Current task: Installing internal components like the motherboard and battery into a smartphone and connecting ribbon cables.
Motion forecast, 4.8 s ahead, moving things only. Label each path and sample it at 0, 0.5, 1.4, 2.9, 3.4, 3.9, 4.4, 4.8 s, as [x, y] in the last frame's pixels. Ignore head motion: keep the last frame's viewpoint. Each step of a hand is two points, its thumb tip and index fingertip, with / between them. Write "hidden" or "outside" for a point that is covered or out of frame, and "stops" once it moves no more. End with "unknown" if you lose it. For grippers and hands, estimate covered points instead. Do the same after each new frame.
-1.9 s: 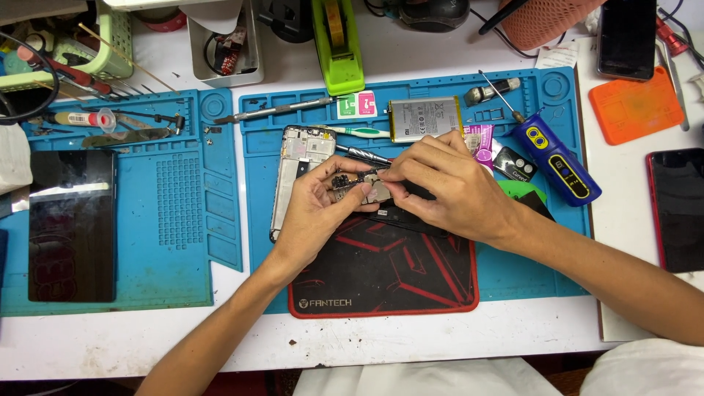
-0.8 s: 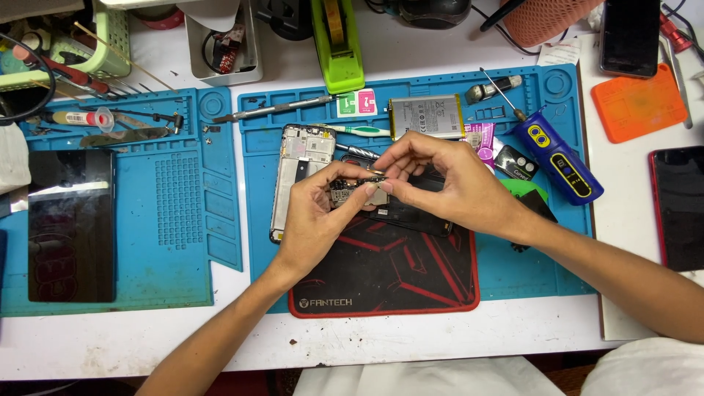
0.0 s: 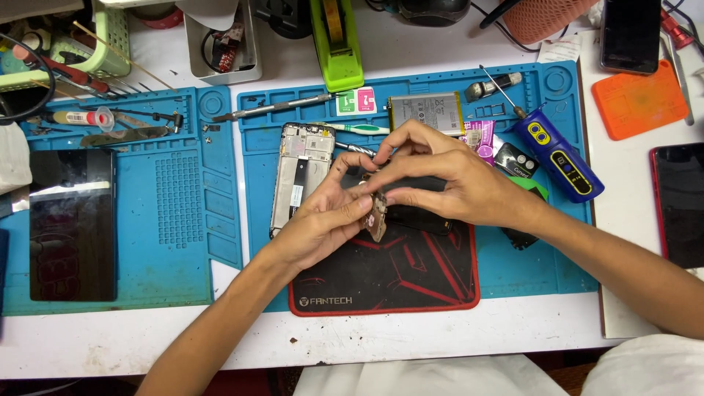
phone motherboard: [375, 212] [362, 172] [348, 159] [374, 172] [377, 172] [375, 176] [387, 169] [398, 170]
left hand: [370, 199]/[371, 170] [348, 163]/[351, 143] [330, 156]/[327, 136] [373, 187]/[375, 155] [374, 185]/[377, 156] [373, 184]/[375, 165] [366, 182]/[363, 173] [371, 184]/[369, 172]
right hand: [384, 196]/[367, 185] [392, 150]/[381, 141] [380, 192]/[386, 186] [385, 177]/[380, 170] [385, 178]/[382, 171] [385, 182]/[382, 174] [400, 171]/[386, 158] [389, 188]/[383, 159]

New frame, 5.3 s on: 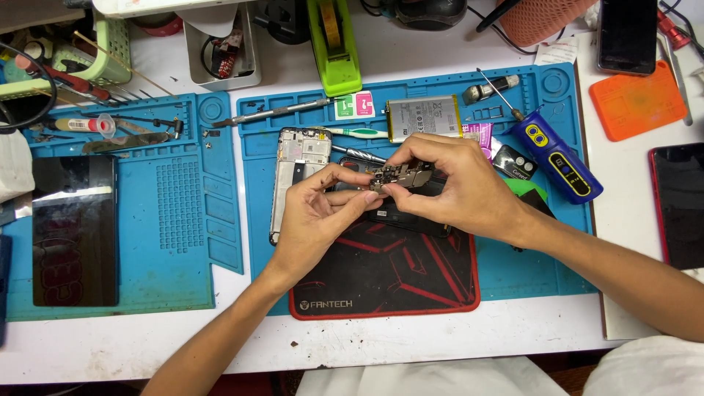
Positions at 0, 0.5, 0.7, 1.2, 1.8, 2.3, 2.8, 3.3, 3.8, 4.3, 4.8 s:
phone motherboard: [400, 177] [397, 182] [392, 170] [391, 154] [396, 136] [398, 113] [378, 149] [377, 152] [377, 154] [376, 165] [378, 171]
open smartphone frame: [295, 171] [295, 171] [295, 171] [295, 171] [314, 186] [360, 188] [374, 195] [375, 194] [376, 197] [370, 208] [375, 212]
left hand: [372, 195]/[374, 180] [367, 195]/[370, 187] [364, 184]/[370, 174] [328, 171]/[272, 130] [305, 176]/[306, 160] [358, 196]/[334, 152] [380, 217]/[353, 160] [379, 215]/[355, 159] [375, 192]/[362, 159] [365, 182]/[360, 175] [351, 178]/[365, 171]
right hand: [392, 188]/[390, 174] [384, 194]/[381, 178] [386, 182]/[383, 165] [397, 156]/[385, 134] [411, 132]/[411, 122] [423, 127]/[436, 106] [404, 145]/[403, 134] [401, 143]/[398, 132] [404, 150]/[413, 126] [396, 161]/[399, 140] [401, 169]/[393, 166]

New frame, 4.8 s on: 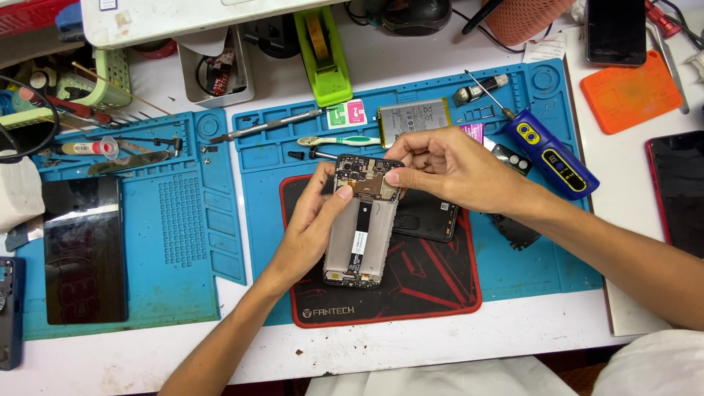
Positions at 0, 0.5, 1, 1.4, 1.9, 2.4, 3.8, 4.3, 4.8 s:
phone motherboard: [367, 178] [365, 178] [262, 124] [261, 127] [313, 140] [310, 140] [333, 156] stops
open smartphone frame: [362, 220] [367, 220] [286, 170] [287, 174] [333, 189] [333, 186] [346, 196] stops
phone battery with yellow edges: [414, 119] [414, 119] [414, 119] [412, 142] [402, 132] [361, 188] [346, 220] stops
left hand: [341, 186]/[354, 178] [360, 190]/[370, 165] [257, 141]/[261, 139] [257, 144]/[262, 129] [322, 197]/[313, 134] [357, 209]/[316, 131] [342, 180]/[333, 143] [353, 192]/[335, 147] [344, 182]/[337, 154]
right hand: [389, 176]/[381, 173] [387, 174]/[374, 164] [434, 146]/[456, 146] [419, 152]/[417, 109] [413, 138]/[419, 115] [389, 190]/[376, 156] [370, 196]/[372, 188] [361, 217]/[366, 183] [357, 223]/[357, 178]

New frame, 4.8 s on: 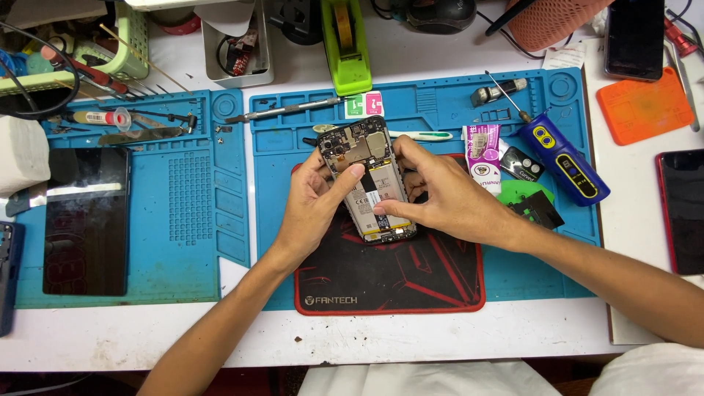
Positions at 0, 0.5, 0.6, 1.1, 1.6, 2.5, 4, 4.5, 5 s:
phone motherboard: [355, 144] [355, 145] [355, 146] [352, 150] [354, 149] [360, 149] [381, 149] [375, 144] [314, 118]
open smartphone frame: [367, 181] [367, 183] [367, 183] [366, 188] [369, 187] [370, 189] [387, 189] [381, 189] [317, 169]
phone battery with yellow edges: [374, 199] [374, 200] [374, 200] [372, 204] [376, 203] [377, 206] [393, 207] [386, 205] [318, 185]
left hand: [363, 167]/[358, 139] [366, 168]/[361, 141] [364, 166]/[359, 140] [365, 172]/[359, 152] [371, 169]/[365, 151] [371, 171]/[365, 151] [391, 194]/[386, 153] [383, 190]/[377, 150] [309, 164]/[309, 131]
right hand: [374, 208]/[377, 163] [373, 208]/[374, 162] [373, 207]/[374, 163] [375, 217]/[376, 172] [378, 215]/[374, 172] [377, 174]/[381, 177] [391, 161]/[396, 175] [382, 158]/[394, 176] [416, 144]/[410, 143]

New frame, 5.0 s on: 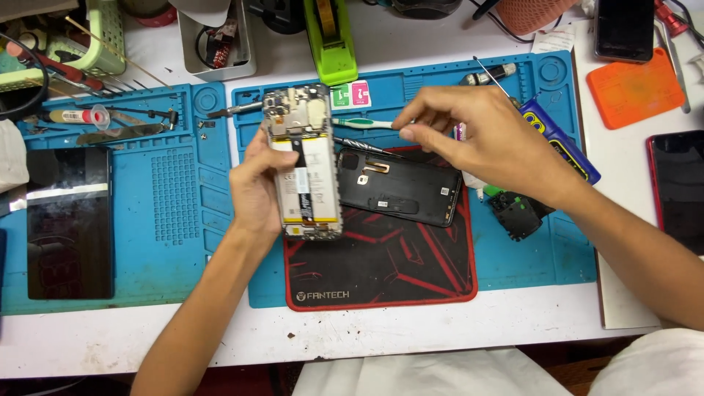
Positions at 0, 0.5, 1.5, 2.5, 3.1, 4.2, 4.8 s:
phone motherboard: [297, 110] [304, 99] [340, 120] hidden hidden hidden hidden
open smartphone frame: [303, 163] [312, 150] [340, 168] [358, 193] [357, 191] [372, 217] [359, 210]
phone battery with yellow edges: [305, 179] [314, 165] [340, 183] [358, 212] [356, 212] [368, 239] [358, 233]
black plastic motherboard cover: [519, 215] [519, 215] [522, 248] [357, 152] [357, 151] [378, 184] [361, 168]
left hand: [294, 159]/[293, 124] [303, 144]/[303, 122] [331, 163]/[334, 138] [346, 195]/[354, 125] [347, 185]/[359, 132] [382, 185]/[392, 159] [375, 180]/[377, 158]
right hand: [402, 134]/[396, 133] [471, 158]/[489, 164] [506, 245]/[515, 237] [387, 144]/[387, 110] [389, 145]/[386, 123] [377, 169]/[385, 176] [383, 159]/[402, 185]

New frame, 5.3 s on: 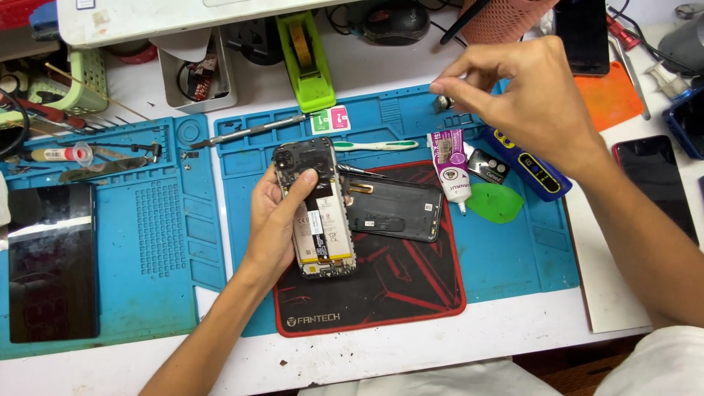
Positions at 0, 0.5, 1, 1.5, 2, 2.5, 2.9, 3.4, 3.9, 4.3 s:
open smartphone frame: [315, 209] [253, 178] [271, 190] [280, 194] [310, 211] [306, 207] [323, 214] [351, 213] [348, 211] [354, 227]
phone battery with yellow edges: [320, 228] [262, 202] [279, 213] [287, 217] [314, 231] [309, 228] [326, 237] [352, 233] [351, 230] [355, 246]
black plastic motherboard cover: [305, 167] [232, 132] [256, 144] [266, 149] [303, 167] [299, 163] [319, 175] [350, 170] [345, 169] [353, 182]
silver precision screwdriver with black cap: [361, 173] [329, 167] [333, 163] [449, 143] [494, 119] [474, 165] [483, 124] [501, 106] [446, 165] [479, 152]
purple and white glue tube: [450, 166] [450, 166] [450, 166] [450, 166] [450, 166] [469, 215] [477, 231] stops
left hand: [314, 174]/[312, 159] [234, 143]/[238, 134] [262, 155]/[257, 142] [271, 160]/[269, 145] [311, 176]/[304, 155] [307, 173]/[299, 152] [328, 183]/[316, 157] [357, 176]/[329, 125] [351, 176]/[323, 119] [362, 197]/[382, 193]
right hand: [430, 88]/[441, 93] [353, 178]/[349, 167] [361, 170]/[348, 160] [452, 163]/[473, 150] [495, 128]/[486, 121] [467, 181]/[476, 156] [483, 134]/[476, 117] [492, 116]/[491, 104] [449, 176]/[436, 183] [478, 155]/[481, 138]

